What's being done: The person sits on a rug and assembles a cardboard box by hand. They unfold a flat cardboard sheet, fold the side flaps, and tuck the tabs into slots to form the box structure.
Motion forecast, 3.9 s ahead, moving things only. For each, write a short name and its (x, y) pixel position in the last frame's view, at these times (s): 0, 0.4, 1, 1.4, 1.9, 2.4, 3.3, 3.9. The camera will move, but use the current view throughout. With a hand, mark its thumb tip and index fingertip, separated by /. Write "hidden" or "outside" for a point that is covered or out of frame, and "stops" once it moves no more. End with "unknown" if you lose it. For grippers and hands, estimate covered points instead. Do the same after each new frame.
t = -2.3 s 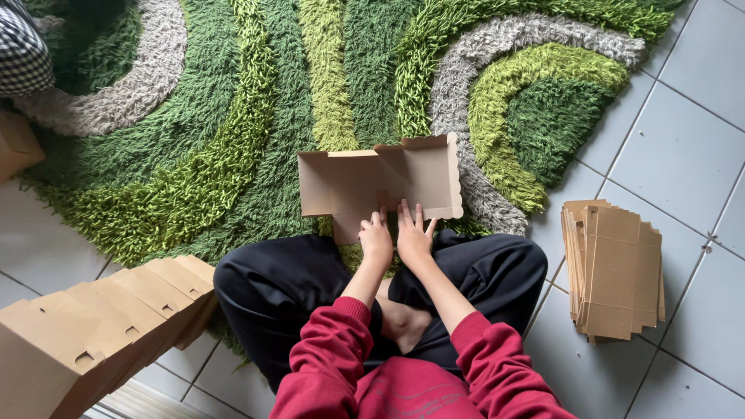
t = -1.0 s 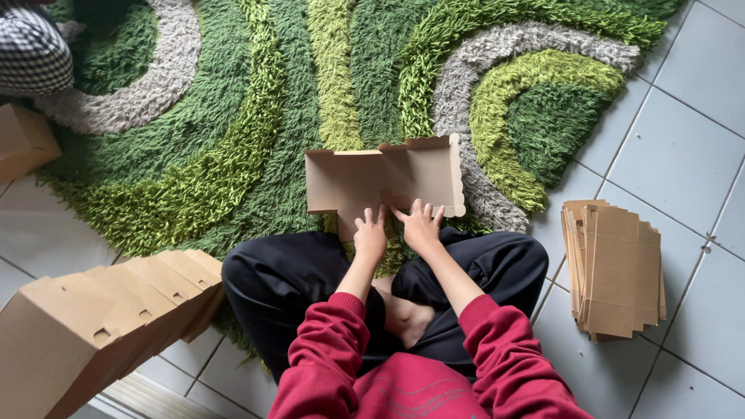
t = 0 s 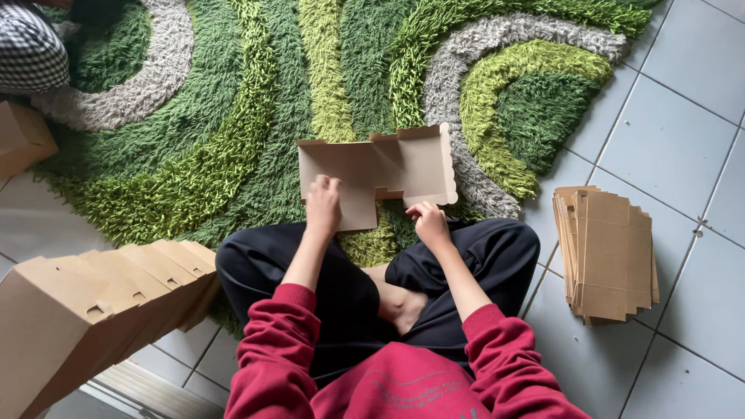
brown cardboard box blank with scalloped lid: (377, 172) (376, 172) (398, 165) (399, 166) (396, 157) (385, 145) stops
left hand: (324, 205)/(337, 185) (316, 205)/(320, 196) (340, 214)/(341, 213) (343, 221)/(344, 219) (362, 226)/(360, 224) (373, 215)/(375, 203) (368, 217)/(376, 199) (370, 221)/(375, 201)
right hand: (421, 215)/(408, 214) (417, 219)/(403, 218) (399, 232)/(390, 214) (397, 226)/(383, 210) (384, 189)/(392, 168) (381, 180)/(372, 169) (400, 196)/(392, 172) (390, 205)/(388, 181)

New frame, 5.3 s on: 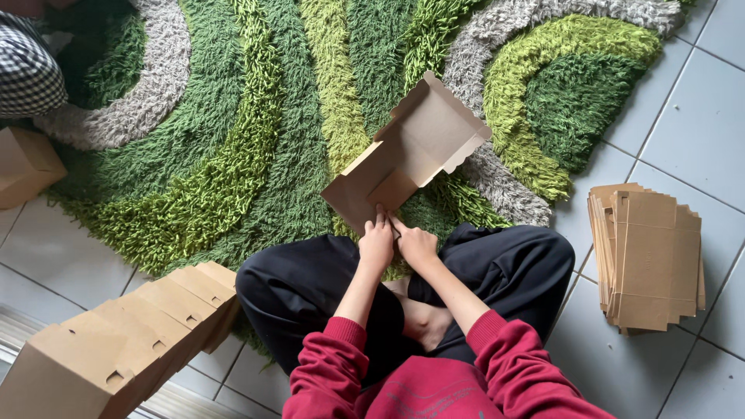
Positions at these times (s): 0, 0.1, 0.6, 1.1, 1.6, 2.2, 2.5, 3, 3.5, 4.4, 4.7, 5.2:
brown cardboard box blank with scalloped lid: (405, 154) (405, 153) (403, 152) (402, 158) (400, 163) (406, 175) (410, 175) (413, 155) (386, 153) stops
left hand: (382, 245)/(384, 215) (383, 245)/(384, 215) (388, 239)/(383, 216) (382, 242)/(386, 213) (377, 249)/(369, 219) (393, 255)/(396, 247) (406, 256)/(406, 244) (370, 213)/(372, 202) (381, 227)/(359, 196) (384, 220)/(398, 198) (383, 222)/(397, 199) (386, 228)/(397, 199)
right hand: (402, 233)/(392, 218) (407, 232)/(397, 213) (418, 216)/(409, 191) (398, 245)/(389, 226) (400, 251)/(398, 238) (397, 245)/(417, 221) (390, 210)/(421, 201) (435, 199)/(434, 177) (419, 204)/(416, 178) (418, 218)/(408, 187) (411, 206)/(411, 176) (420, 198)/(409, 165)

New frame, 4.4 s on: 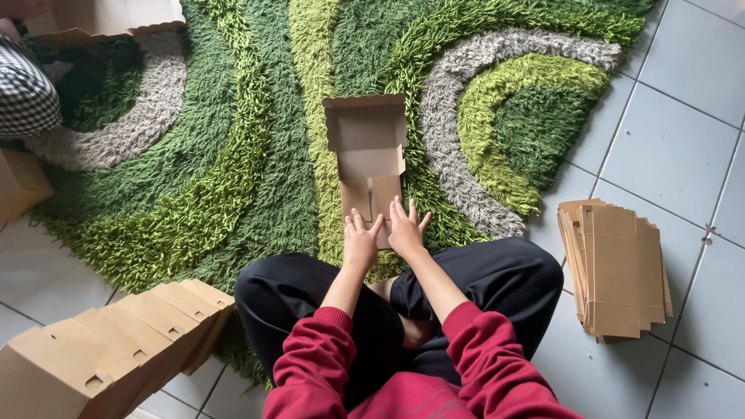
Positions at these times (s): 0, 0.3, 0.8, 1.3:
left hand: (370, 237)/(383, 216) (369, 238)/(382, 216) (372, 245)/(382, 217) (383, 250)/(382, 217)
right hand: (402, 233)/(392, 204) (395, 222)/(394, 194) (403, 215)/(392, 184) (389, 217)/(395, 182)

